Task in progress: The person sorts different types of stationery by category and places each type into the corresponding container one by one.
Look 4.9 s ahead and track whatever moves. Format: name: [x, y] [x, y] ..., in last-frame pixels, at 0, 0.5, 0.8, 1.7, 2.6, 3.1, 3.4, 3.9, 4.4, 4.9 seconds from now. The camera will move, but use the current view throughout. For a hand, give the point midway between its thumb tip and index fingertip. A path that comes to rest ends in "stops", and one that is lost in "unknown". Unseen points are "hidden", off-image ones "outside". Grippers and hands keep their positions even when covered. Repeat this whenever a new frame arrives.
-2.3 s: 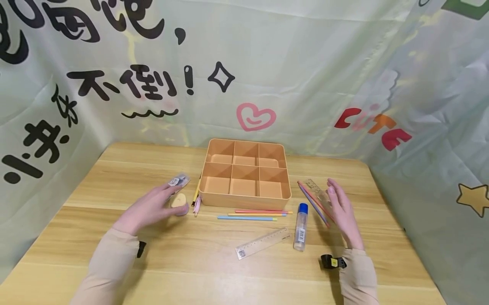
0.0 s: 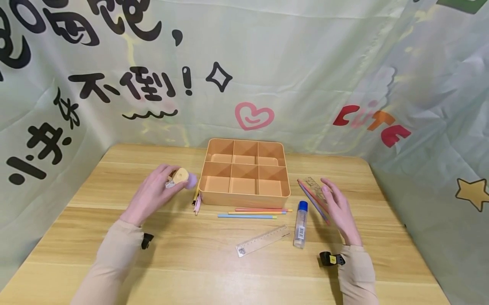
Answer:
yellow and purple pencil sharpener: [185, 178] [192, 166] [195, 159] [205, 151] [214, 151] [216, 153] [217, 154] [220, 154] [215, 156] [215, 156]
left hand: [186, 176] [194, 165] [197, 159] [208, 149] [218, 149] [220, 153] [222, 153] [224, 155] [222, 151] [209, 156]
right hand: [328, 183] [326, 183] [325, 184] [321, 186] [316, 188] [315, 188] stops

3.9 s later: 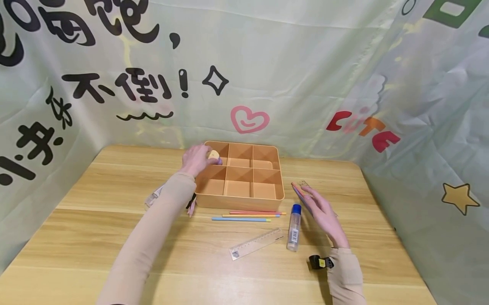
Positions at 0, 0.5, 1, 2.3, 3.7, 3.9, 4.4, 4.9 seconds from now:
left hand: [219, 158] [217, 154] [204, 158] [203, 189] stops
right hand: [308, 192] [308, 192] [306, 193] [304, 209] [295, 212] [298, 212] [303, 208] [309, 197]

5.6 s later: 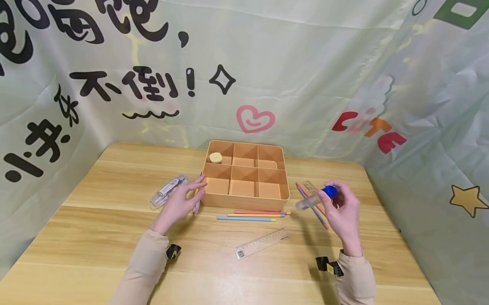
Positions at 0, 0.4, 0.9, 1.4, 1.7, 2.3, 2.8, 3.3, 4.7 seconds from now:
clear glue bottle with blue cap: [315, 198] [316, 191] [309, 182] [296, 175] [290, 171] [277, 162] [266, 155] [254, 153] [246, 162]
right hand: [328, 190] [330, 190] [323, 187] [309, 184] [302, 176] [288, 165] [276, 156] [263, 149] [257, 159]

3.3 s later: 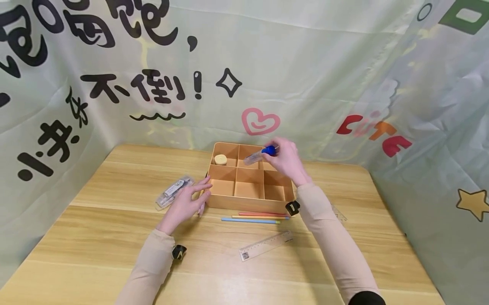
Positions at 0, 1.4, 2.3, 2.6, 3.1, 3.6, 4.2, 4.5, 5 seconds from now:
clear glue bottle with blue cap: [260, 155] [251, 164] stops
right hand: [268, 151] [262, 161] [267, 159] [270, 160] [273, 164] [282, 173] [304, 181] [315, 185] [327, 191]

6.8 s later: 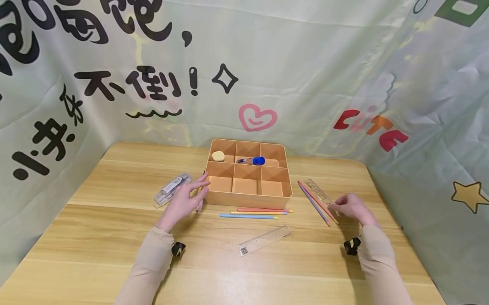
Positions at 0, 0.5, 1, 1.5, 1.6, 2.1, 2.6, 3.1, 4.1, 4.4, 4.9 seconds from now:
clear patterned ruler: [322, 196] [322, 196] [322, 196] [323, 195] [323, 195] [321, 195] [328, 186] [326, 177] [304, 166] [297, 166] [287, 161]
right hand: [339, 207] [339, 209] [338, 210] [339, 211] [339, 211] [338, 212] [342, 203] [343, 190] [323, 175] [313, 171] [306, 167]

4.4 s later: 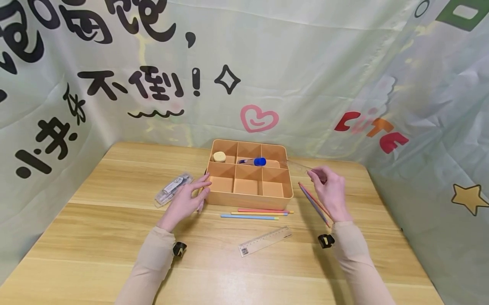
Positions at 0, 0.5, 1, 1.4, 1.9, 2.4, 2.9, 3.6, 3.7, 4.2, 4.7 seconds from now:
clear patterned ruler: [301, 166] [292, 162] [286, 161] [286, 159] [283, 154] [282, 155] [281, 155] [280, 157] stops
right hand: [314, 173] [307, 168] [302, 164] [301, 155] [299, 147] [296, 146] [294, 148] [291, 151] [291, 151] [292, 153] [296, 155]

